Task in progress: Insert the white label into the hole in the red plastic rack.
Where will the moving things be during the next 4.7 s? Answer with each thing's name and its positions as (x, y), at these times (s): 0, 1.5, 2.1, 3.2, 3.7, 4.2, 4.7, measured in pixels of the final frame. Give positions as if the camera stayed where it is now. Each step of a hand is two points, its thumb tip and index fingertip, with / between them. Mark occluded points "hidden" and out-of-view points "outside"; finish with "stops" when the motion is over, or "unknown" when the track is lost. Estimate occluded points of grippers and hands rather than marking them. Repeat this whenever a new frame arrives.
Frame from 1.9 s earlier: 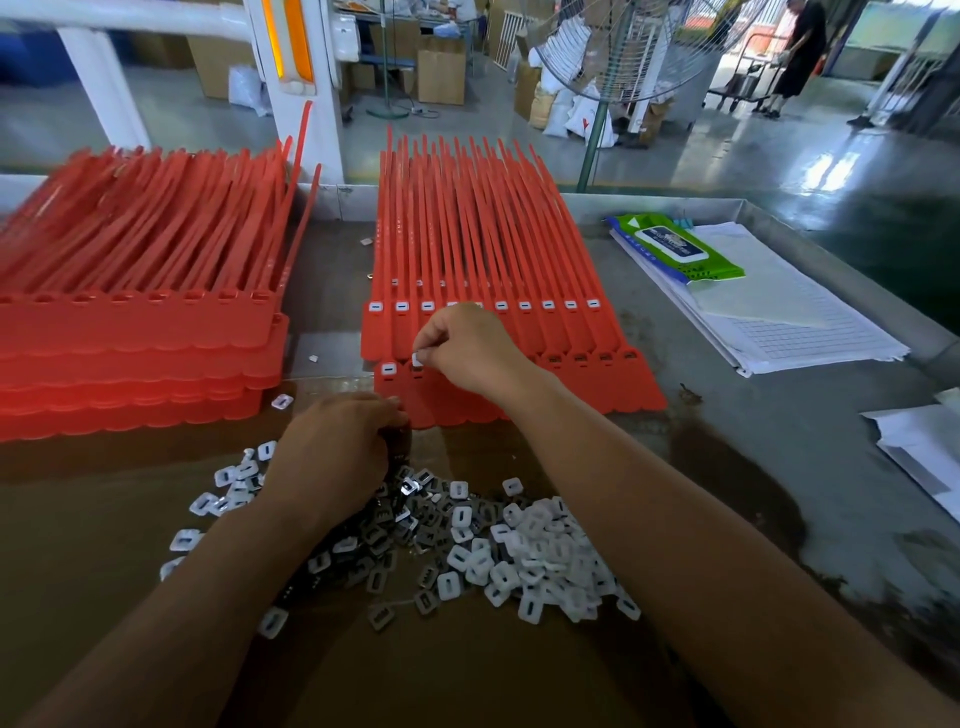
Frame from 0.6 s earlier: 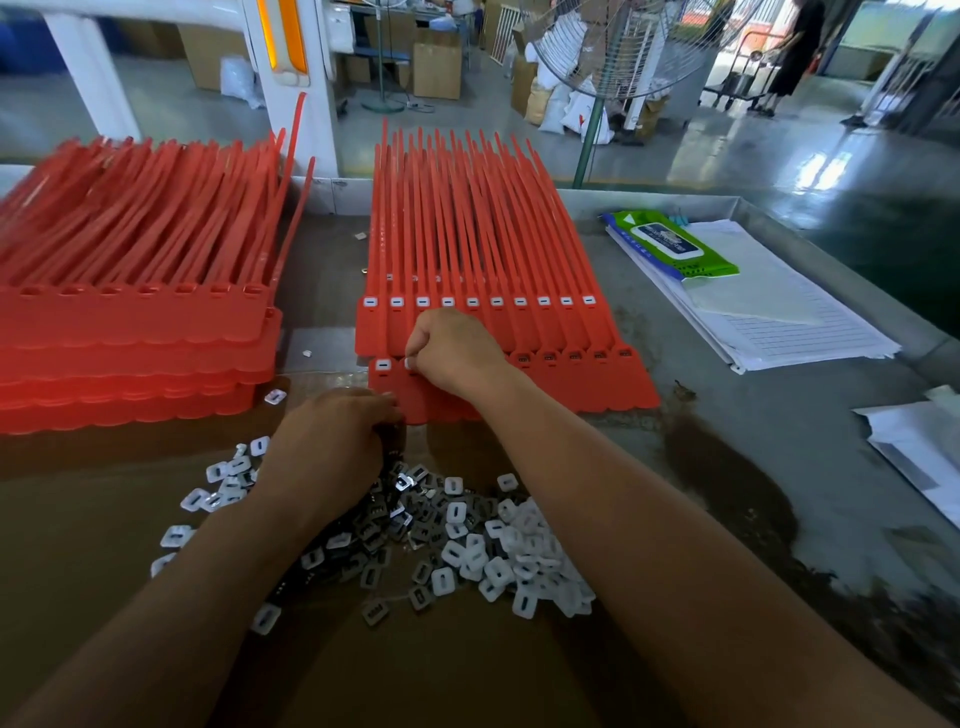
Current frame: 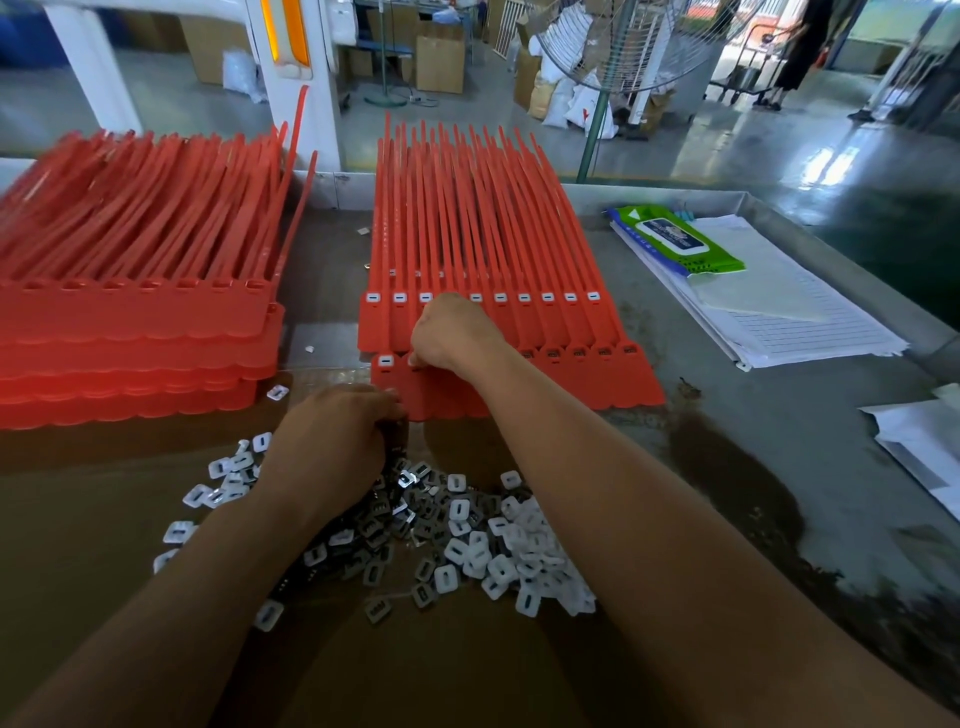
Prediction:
small white label: hidden hidden (555, 491) (550, 428) (506, 391) (451, 351) (443, 356)
right hand: (405, 350)/(420, 332) (526, 516)/(519, 507) (546, 487)/(545, 485) (543, 415)/(528, 430) (501, 386)/(500, 391) (449, 346)/(448, 346) (440, 352)/(432, 352)

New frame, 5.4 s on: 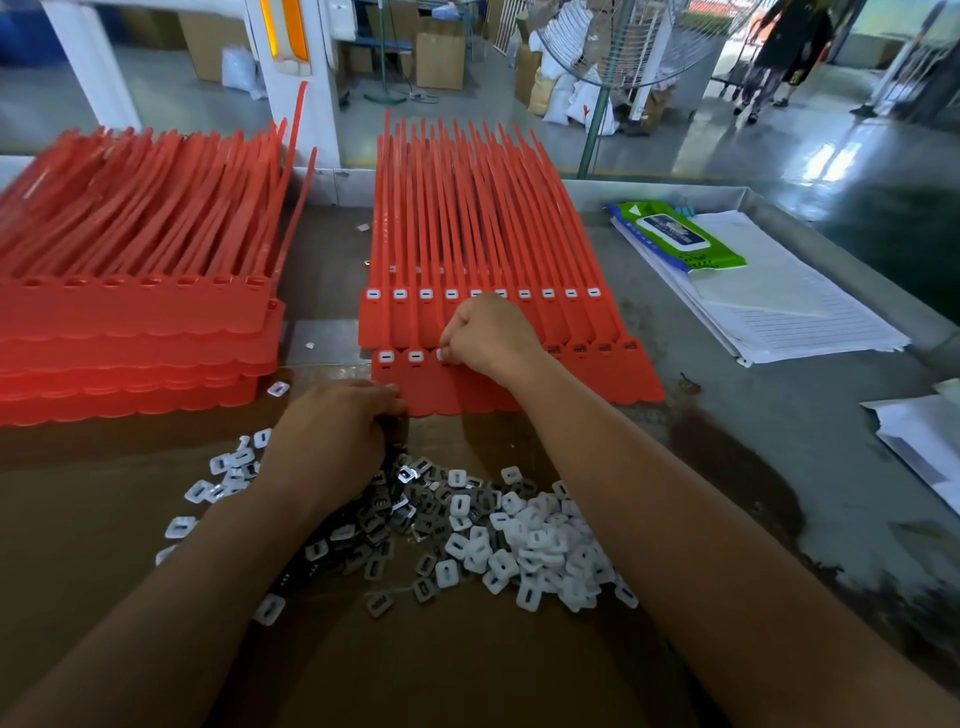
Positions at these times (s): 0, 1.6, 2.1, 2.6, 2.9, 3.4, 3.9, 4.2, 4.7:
small white label: hidden hidden hidden hidden hidden (557, 487) (533, 401) (513, 377) (475, 341)
right hand: (435, 352)/(443, 341) (441, 349)/(444, 336) (462, 362)/(464, 358) (510, 415)/(516, 418) (528, 463)/(523, 464) (543, 487)/(545, 480) (523, 380)/(522, 395) (506, 373)/(495, 359) (477, 336)/(465, 338)

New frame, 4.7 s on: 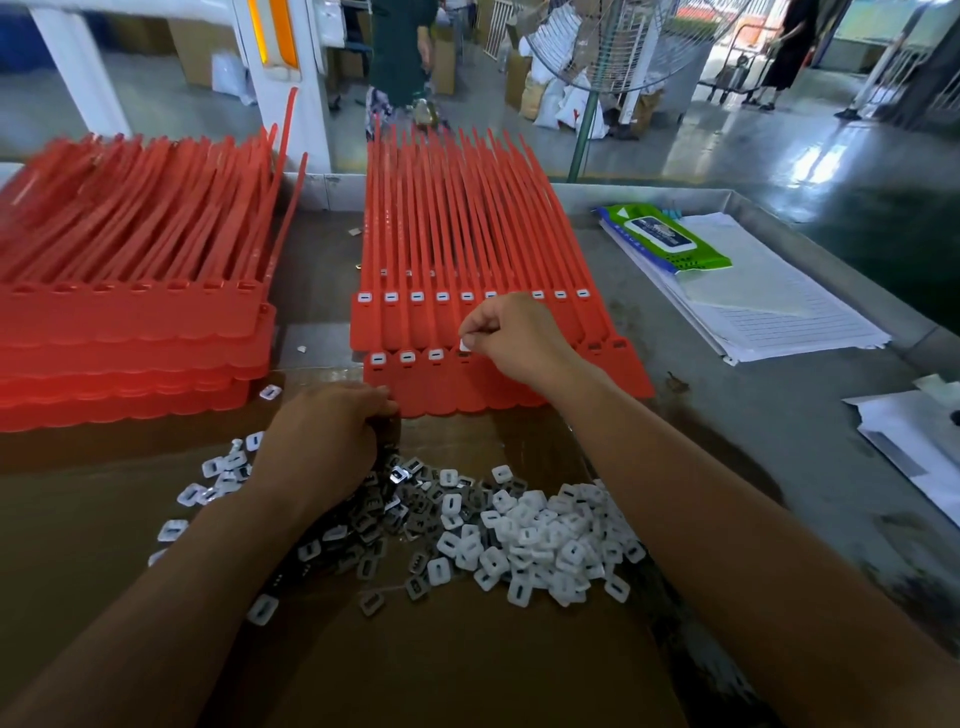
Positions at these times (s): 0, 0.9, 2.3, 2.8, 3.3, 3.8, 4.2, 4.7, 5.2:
small white label: hidden hidden hidden hidden hidden hidden (526, 499) (539, 469) (533, 412)
right hand: (467, 338)/(456, 340) (461, 348)/(450, 347) (455, 350)/(455, 347) (477, 389)/(476, 389) (510, 514)/(498, 494) (508, 518)/(511, 508) (516, 495)/(518, 493) (512, 446)/(516, 464) (520, 415)/(512, 405)

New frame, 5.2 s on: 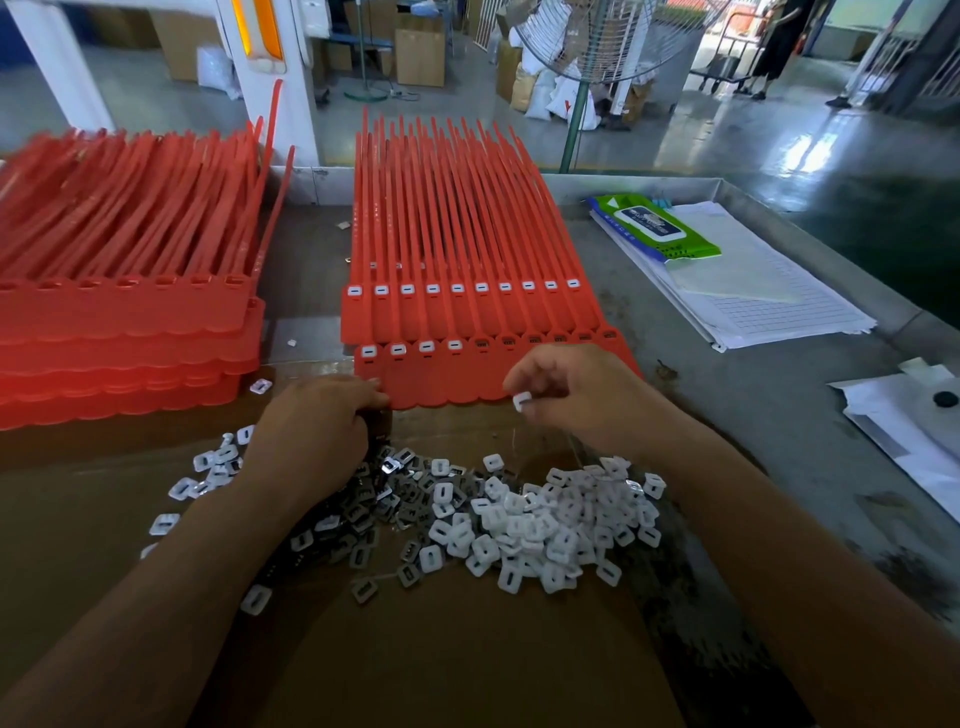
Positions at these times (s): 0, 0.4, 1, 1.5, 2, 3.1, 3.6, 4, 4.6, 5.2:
small white label: (522, 401) (496, 334) (480, 344) stops
right hand: (509, 405)/(501, 395) (495, 324)/(486, 319) (480, 333)/(468, 334) (476, 338)/(467, 338) (481, 338)/(476, 336) (489, 339)/(480, 333) (499, 424)/(507, 433) (498, 509)/(494, 495) (501, 514)/(510, 504) (495, 510)/(487, 491)

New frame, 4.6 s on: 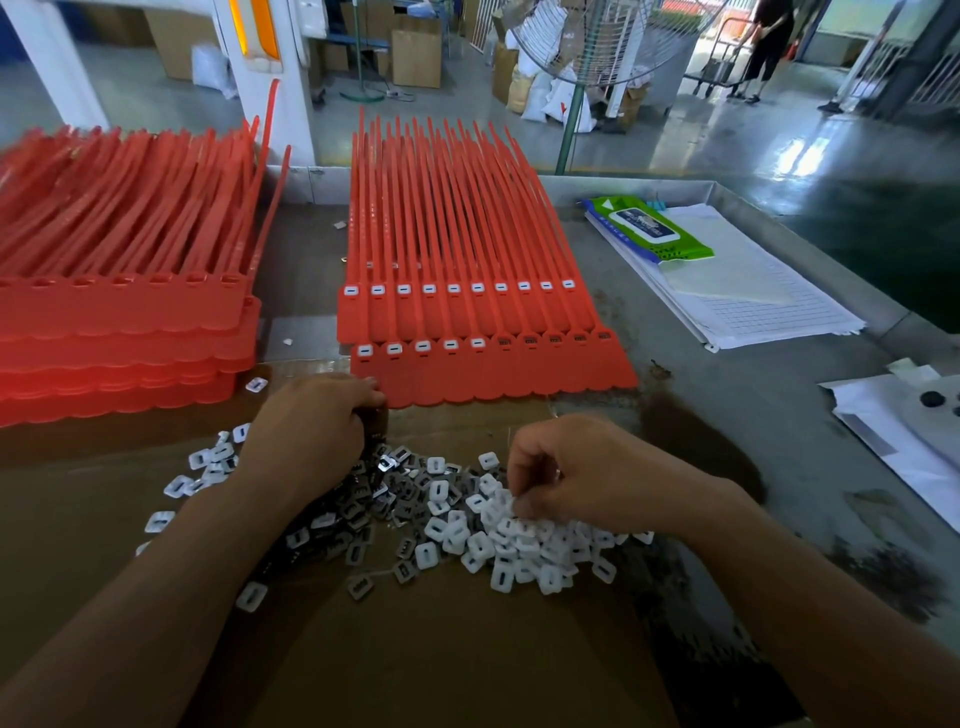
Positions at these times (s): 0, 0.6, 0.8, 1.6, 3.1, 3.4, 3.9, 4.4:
right hand: (499, 508)/(509, 497) (493, 504)/(485, 485) (490, 503)/(499, 492) (519, 394)/(514, 396) (513, 327)/(503, 333) stops

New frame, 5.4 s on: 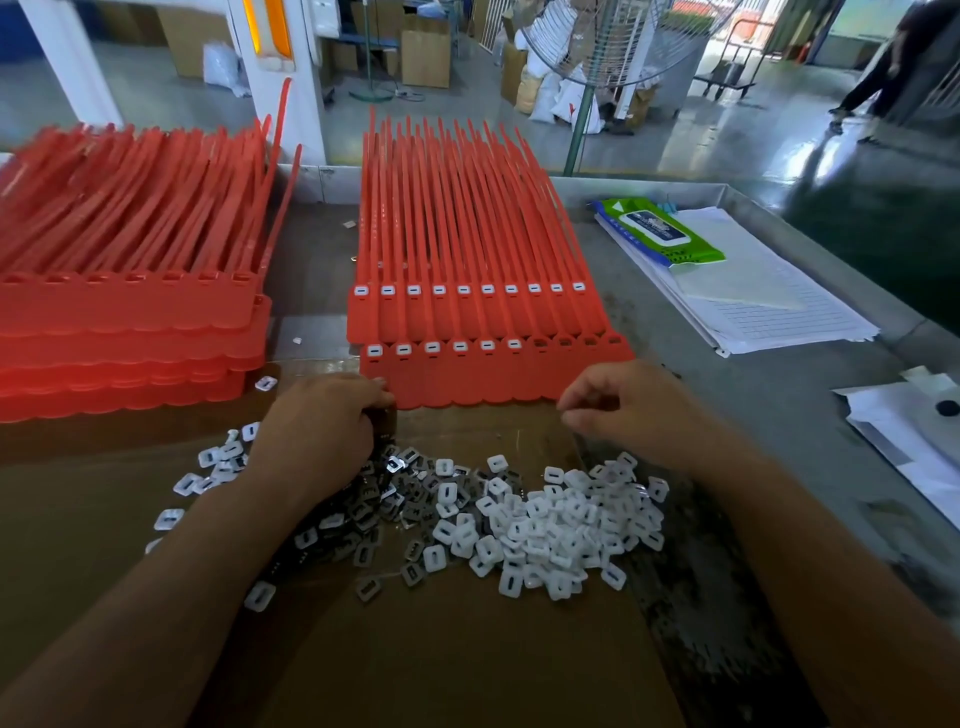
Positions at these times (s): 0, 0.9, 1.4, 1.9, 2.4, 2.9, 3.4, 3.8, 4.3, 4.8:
small white label: hidden hidden hidden (567, 488) (558, 405) (551, 345) (539, 331) (542, 338) (540, 344) (538, 346)
right hand: (554, 415)/(555, 415) (536, 502)/(539, 499) (547, 524)/(547, 500) (547, 509)/(553, 487) (552, 420)/(561, 410) (546, 341)/(543, 337) (536, 324)/(532, 321) (539, 330)/(534, 329) (536, 334)/(531, 336) (533, 339)/(530, 339)

